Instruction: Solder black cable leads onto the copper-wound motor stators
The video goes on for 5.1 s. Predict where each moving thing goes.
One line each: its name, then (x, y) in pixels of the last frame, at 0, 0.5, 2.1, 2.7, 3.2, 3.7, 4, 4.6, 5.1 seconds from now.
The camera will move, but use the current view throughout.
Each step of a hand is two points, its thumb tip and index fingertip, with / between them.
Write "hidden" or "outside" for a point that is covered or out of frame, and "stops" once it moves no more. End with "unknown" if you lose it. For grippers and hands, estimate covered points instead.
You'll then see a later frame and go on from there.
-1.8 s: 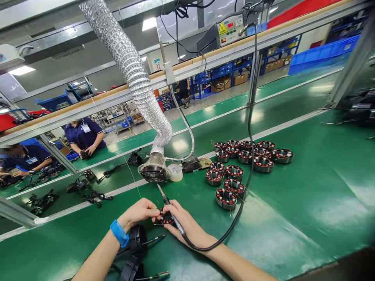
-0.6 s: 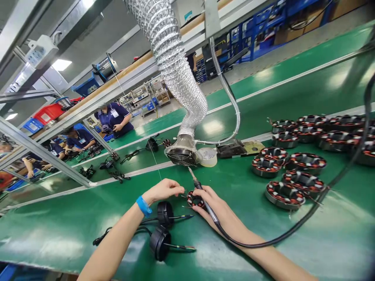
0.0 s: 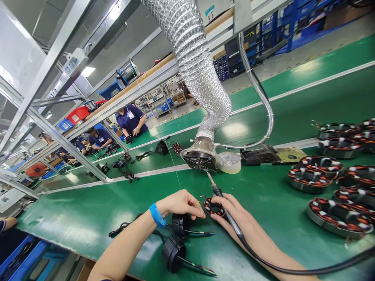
soldering iron: (227, 212) (228, 213) (212, 205) (191, 192) (204, 193) (199, 193) (198, 192) (186, 208) (195, 198)
copper-wound motor stator: (214, 207) (216, 207) (202, 208) (198, 200) (195, 193) (188, 200) (187, 202) (181, 204) (185, 199)
black motor housing with cable: (180, 224) (180, 224) hidden hidden (179, 201) (163, 206) (162, 208) (165, 206) (167, 204)
thin solder wire: (176, 175) (182, 171) hidden hidden (174, 174) (165, 174) stops
left hand: (209, 218)/(205, 219) (207, 203)/(204, 206) unknown
right hand: (215, 211)/(210, 203) (215, 212)/(210, 204) (201, 218)/(200, 202) (179, 194)/(180, 190) (187, 192)/(185, 186) (183, 191)/(186, 187) (181, 192)/(187, 187) (175, 204)/(172, 197) (184, 195)/(180, 191)

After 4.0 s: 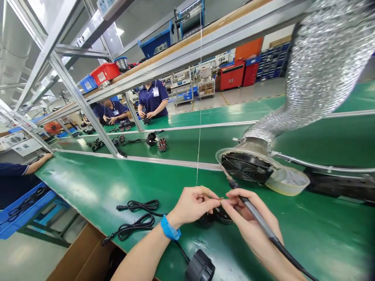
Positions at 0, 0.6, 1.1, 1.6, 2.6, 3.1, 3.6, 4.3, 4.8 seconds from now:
soldering iron: (251, 208) (231, 224) (247, 216) (240, 219) (267, 225) (273, 224) (269, 228) (273, 228) (275, 228)
black motor housing with cable: (206, 218) (207, 216) (207, 215) (203, 215) (198, 211) stops
thin solder wire: (197, 170) (196, 173) (195, 171) (191, 172) (184, 171) stops
left hand: (224, 203)/(218, 201) (212, 205)/(217, 208) (220, 208)/(219, 210) (214, 204)/(212, 208) (204, 194)/(205, 201) stops
right hand: (221, 199)/(228, 195) (211, 211)/(209, 203) (225, 204)/(221, 198) (224, 206)/(217, 199) (238, 206)/(229, 204) (242, 205)/(232, 203) (241, 208)/(231, 206) (244, 208)/(234, 204) (245, 207)/(235, 203)

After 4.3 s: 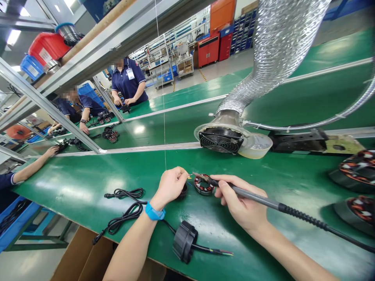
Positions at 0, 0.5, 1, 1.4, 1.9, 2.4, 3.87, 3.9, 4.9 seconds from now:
soldering iron: (243, 193) (245, 192) (223, 186) (208, 180) (210, 182) (211, 183) (248, 201) (248, 201) (251, 193)
right hand: (219, 180)/(211, 178) (220, 179)/(212, 176) (207, 175)/(200, 166) (198, 175)/(190, 162) (199, 177)/(190, 167) (199, 178)/(191, 168) (222, 183)/(215, 187) (222, 184)/(214, 188) (226, 179)/(218, 182)

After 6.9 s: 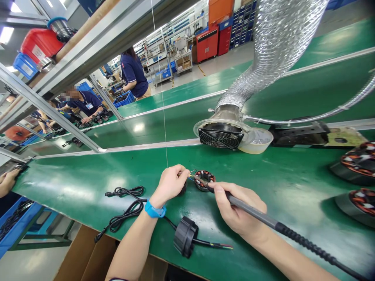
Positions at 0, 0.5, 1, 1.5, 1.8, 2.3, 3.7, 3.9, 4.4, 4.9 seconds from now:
soldering iron: (240, 204) (241, 205) (251, 202) (252, 202) (252, 202) (252, 202) (208, 183) (207, 185) (217, 188) (227, 183)
copper-wound motor stator: (204, 180) (204, 180) (204, 180) (204, 180) (204, 180) (204, 180) (201, 180) (201, 183) (209, 182) (213, 180)
left hand: (188, 171)/(187, 179) (187, 170)/(187, 179) (188, 171)/(186, 179) (188, 171)/(186, 179) (188, 170)/(187, 179) (188, 170)/(186, 179) (190, 176)/(189, 182) (191, 176)/(188, 183) (197, 175)/(188, 181) (197, 174)/(191, 180)
right hand: (217, 185)/(211, 189) (219, 185)/(212, 189) (226, 181)/(216, 183) (228, 181)/(218, 183) (226, 181)/(216, 183) (227, 180)/(217, 181) (199, 177)/(190, 165) (199, 180)/(190, 166) (207, 187)/(199, 171) (205, 182)/(208, 163)

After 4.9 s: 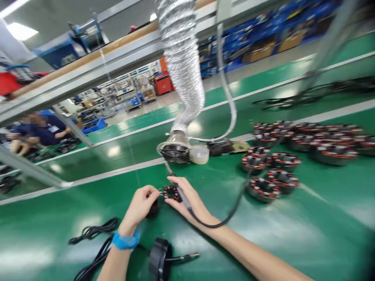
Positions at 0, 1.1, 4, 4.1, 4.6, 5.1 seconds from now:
soldering iron: (182, 194) (197, 200) (174, 199) (172, 197) stops
copper-wound motor stator: (172, 194) (165, 196) (166, 196) (165, 196) stops
black motor housing with cable: (152, 208) (152, 210) (144, 208) (141, 210) (146, 212) (144, 212)
thin solder wire: (137, 173) (132, 176) hidden (126, 171) (131, 170) (131, 170)
left hand: (160, 191)/(157, 199) (156, 193)/(156, 198) (152, 199)/(150, 199) (151, 201)/(148, 199) (160, 195)/(150, 202) (158, 190)/(150, 199)
right hand: (167, 198)/(166, 180) (179, 191)/(175, 197) (159, 200)/(160, 186) (160, 199)/(159, 186) (164, 198)/(160, 184) (165, 198)/(160, 185)

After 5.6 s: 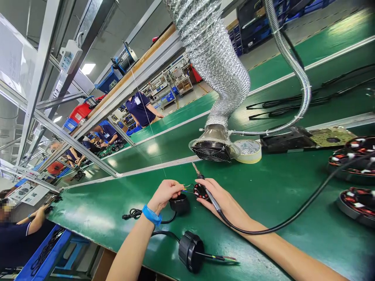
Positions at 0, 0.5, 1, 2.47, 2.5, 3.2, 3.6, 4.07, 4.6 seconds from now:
soldering iron: (209, 194) (209, 196) (212, 197) (205, 203) (207, 200) (213, 195) (208, 198) (212, 199) (213, 198)
copper-wound motor stator: (202, 192) (201, 192) (192, 187) (173, 169) stops
copper-wound motor stator: (357, 207) (357, 207) (357, 207) hidden hidden (208, 195) (207, 195) (210, 199) (209, 199)
black motor housing with cable: (179, 204) (180, 204) (174, 191) (159, 175) stops
thin solder wire: (163, 165) (164, 165) (162, 153) hidden hidden (167, 156) stops
left hand: (188, 185)/(182, 192) (191, 185)/(183, 191) (183, 174)/(179, 179) unknown
right hand: (201, 195)/(195, 182) (201, 196)/(195, 182) (204, 199)/(196, 181) (204, 201)/(192, 191) (204, 202)/(193, 191) (204, 198)/(195, 183) (202, 200)/(191, 183) (208, 206)/(194, 188) (208, 205)/(196, 189)

